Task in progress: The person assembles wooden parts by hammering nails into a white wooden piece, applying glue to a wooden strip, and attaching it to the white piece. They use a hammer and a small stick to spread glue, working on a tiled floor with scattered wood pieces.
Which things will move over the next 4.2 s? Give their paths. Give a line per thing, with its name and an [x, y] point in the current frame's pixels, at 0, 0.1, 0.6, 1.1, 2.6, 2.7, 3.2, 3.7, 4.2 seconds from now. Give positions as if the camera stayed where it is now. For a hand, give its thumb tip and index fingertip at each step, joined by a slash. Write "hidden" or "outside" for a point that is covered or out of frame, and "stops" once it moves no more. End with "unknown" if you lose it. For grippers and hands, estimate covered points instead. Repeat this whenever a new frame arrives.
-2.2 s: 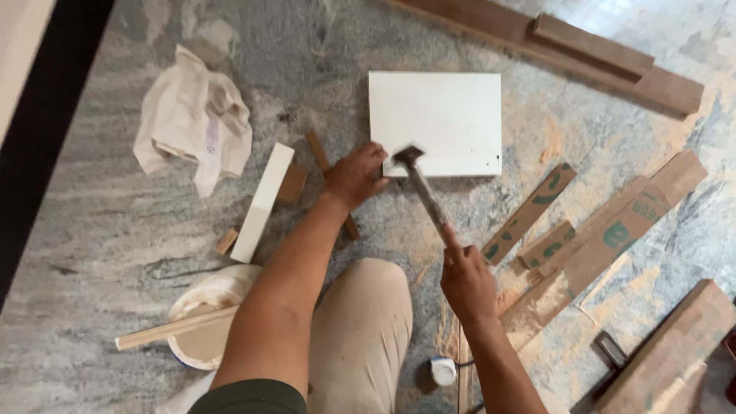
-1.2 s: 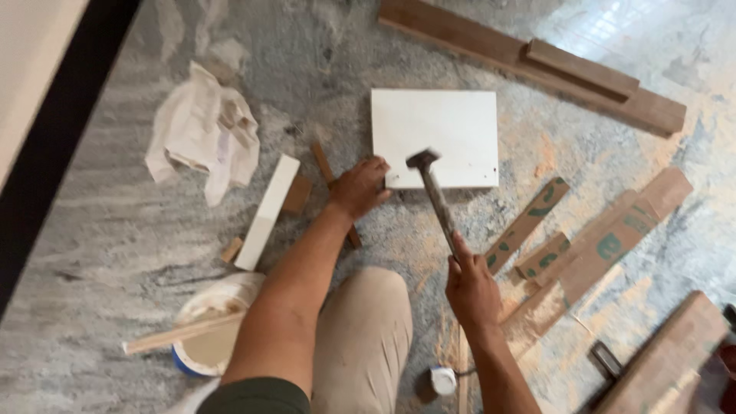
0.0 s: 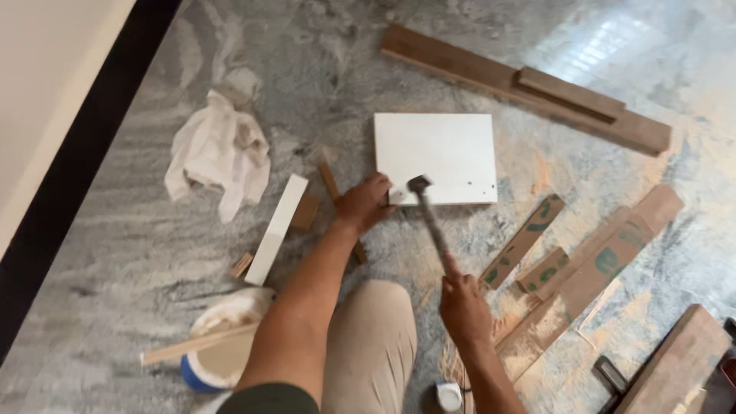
steel hammer: [434, 228] [458, 226] [489, 277] [493, 277] [536, 295] [522, 285] [479, 222] [495, 225] [490, 229]
white rectangular panel: [436, 159] [432, 150] [430, 143] [430, 143] [426, 149] [427, 151] [429, 150] [430, 153] [430, 159]
left hand: [392, 204]/[390, 179] [391, 204]/[387, 179] [274, 109]/[273, 105] [273, 98]/[261, 81] [451, 188]/[455, 181] [451, 189]/[457, 176] [448, 189]/[451, 159] [449, 196]/[450, 159] [437, 200]/[432, 177]
right hand: [443, 282]/[450, 251] [457, 288]/[472, 259] [473, 329]/[495, 306] [480, 330]/[501, 305] [510, 344]/[526, 331] [507, 332]/[526, 320] [482, 275]/[496, 248] [496, 273]/[510, 248] [492, 269]/[505, 243]

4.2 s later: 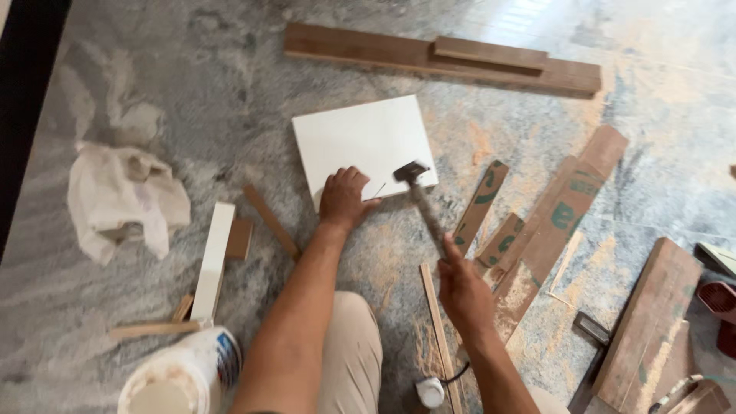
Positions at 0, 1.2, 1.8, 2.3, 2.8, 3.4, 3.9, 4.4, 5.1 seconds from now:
steel hammer: [425, 213] [426, 210] [418, 196] [439, 202] [425, 207] [480, 316] [478, 315] [487, 333] [476, 349]
white rectangular panel: [365, 151] [361, 141] [356, 137] [358, 140] [364, 138] [362, 149] [246, 193] outside outside
left hand: [375, 194]/[363, 171] [375, 194]/[364, 176] [379, 195]/[362, 177] [378, 197]/[364, 176] [382, 191]/[365, 174] [371, 194]/[361, 174] [253, 262]/[225, 209] outside outside
right hand: [438, 253]/[444, 223] [432, 258]/[438, 230] [431, 254]/[438, 223] [440, 260]/[457, 232] [428, 257]/[440, 229] [469, 334]/[481, 309] [470, 357]/[487, 327] [474, 356]/[490, 331] [468, 370]/[480, 340]

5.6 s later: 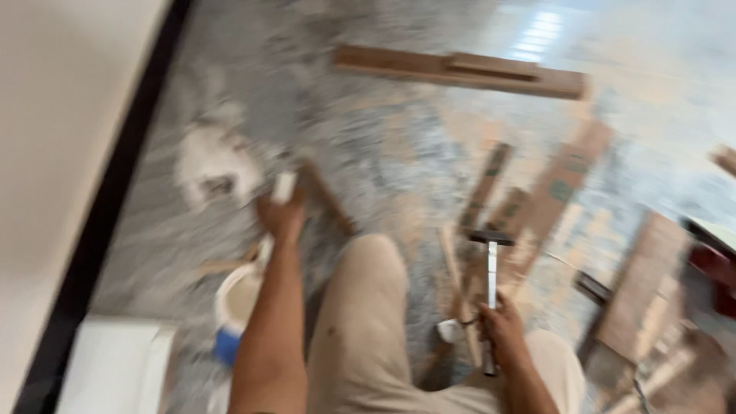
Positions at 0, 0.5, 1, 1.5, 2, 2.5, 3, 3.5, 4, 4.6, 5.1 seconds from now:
steel hammer: [492, 282] [555, 277] [558, 279] [563, 291] stops
white laminated strip: [277, 209] [255, 202] [396, 123] [378, 122] [356, 116] [352, 116] [359, 97] [420, 179] [414, 202] [413, 208] [407, 206]
short brown plywood batten: [493, 66] [493, 66] [493, 66] [493, 66] [466, 77] [456, 105] [395, 183] [410, 191] [416, 197] [414, 202] [410, 200]
left hand: [301, 186]/[263, 194] [274, 208]/[254, 209] [404, 127]/[397, 122] [383, 115]/[391, 126] [365, 107]/[371, 115] [361, 103]/[366, 114] [374, 101]/[367, 106] [427, 187]/[425, 171] [417, 207]/[419, 191] [416, 202]/[415, 193] [409, 201]/[410, 192]
right hand: [482, 307]/[489, 292] [539, 283]/[550, 277] [532, 283]/[542, 288] [485, 82]/[505, 48] [461, 101]/[468, 72] [464, 108]/[461, 104] [398, 192]/[392, 178] [453, 229]/[470, 201] [457, 210]/[461, 188] [451, 213]/[455, 197] [451, 214]/[455, 197]

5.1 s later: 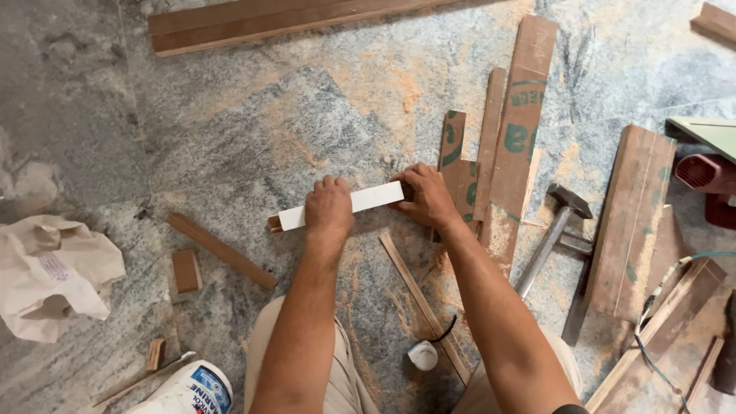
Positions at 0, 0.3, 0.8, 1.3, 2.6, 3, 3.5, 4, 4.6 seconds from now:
narrow brown wooden stick: [221, 251] [221, 251] [221, 251] [221, 251] [221, 251] [221, 251] [221, 251] [240, 171] [397, 183]
left hand: [340, 204]/[338, 189] [337, 199]/[338, 190] [368, 214]/[358, 183] [376, 210]/[371, 189] [379, 213]/[372, 190] [376, 210]/[368, 190] [382, 202]/[378, 193] [394, 211]/[377, 194] [383, 213]/[377, 186]
right hand: [396, 205]/[396, 181] [395, 203]/[397, 180] [424, 192]/[443, 172] [436, 208]/[472, 196] [440, 211]/[459, 203] [447, 203]/[462, 200] [371, 197]/[380, 186] [262, 215]/[269, 204] [396, 205]/[402, 193]

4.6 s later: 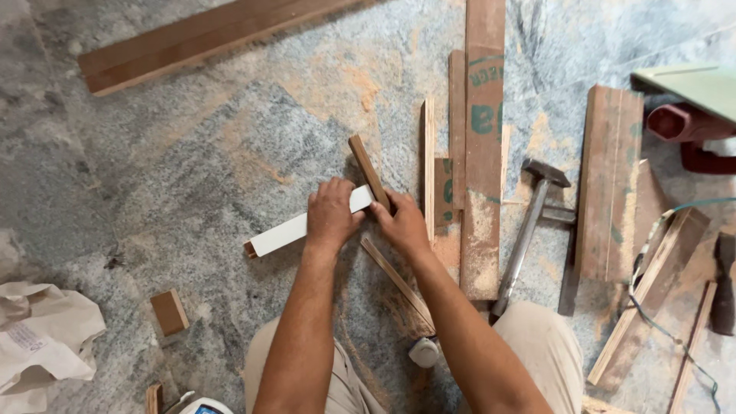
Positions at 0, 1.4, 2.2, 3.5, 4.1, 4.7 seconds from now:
white laminated strip: [313, 221] [338, 211] [320, 213] stops
short brown plywood batten: [312, 224] [330, 219] hidden hidden hidden hidden
narrow brown wooden stick: [373, 179] [384, 192] [380, 188] [378, 187] stops
left hand: [361, 214]/[351, 187] [361, 205]/[356, 193] [267, 257]/[254, 238] [274, 254]/[256, 227] [310, 233]/[293, 213] [314, 231]/[292, 213]

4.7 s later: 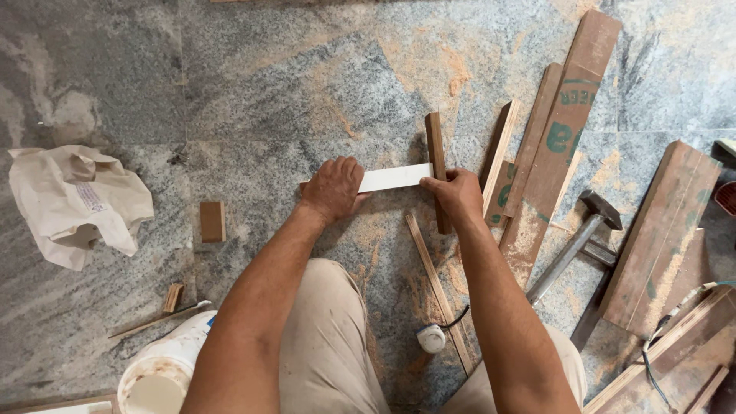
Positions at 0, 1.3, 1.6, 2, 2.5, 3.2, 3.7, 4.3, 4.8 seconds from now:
narrow brown wooden stick: [438, 171] [439, 175] [438, 178] [411, 182] [290, 202] [300, 191] [304, 191] [291, 187] [403, 167]
left hand: [366, 198]/[352, 175] [327, 190]/[291, 156] [272, 185]/[273, 178] [348, 192]/[327, 183] [290, 184]/[288, 181] [301, 180]/[295, 179] [304, 187]/[300, 182] [298, 184]/[286, 178] [410, 162]/[394, 160]
right hand: [423, 182]/[438, 179] [423, 183]/[438, 182] [422, 186]/[440, 181] [406, 205]/[412, 204] [356, 198]/[356, 192] [356, 192]/[356, 193] [358, 190]/[356, 189] [357, 192]/[351, 193] [408, 204]/[417, 170]

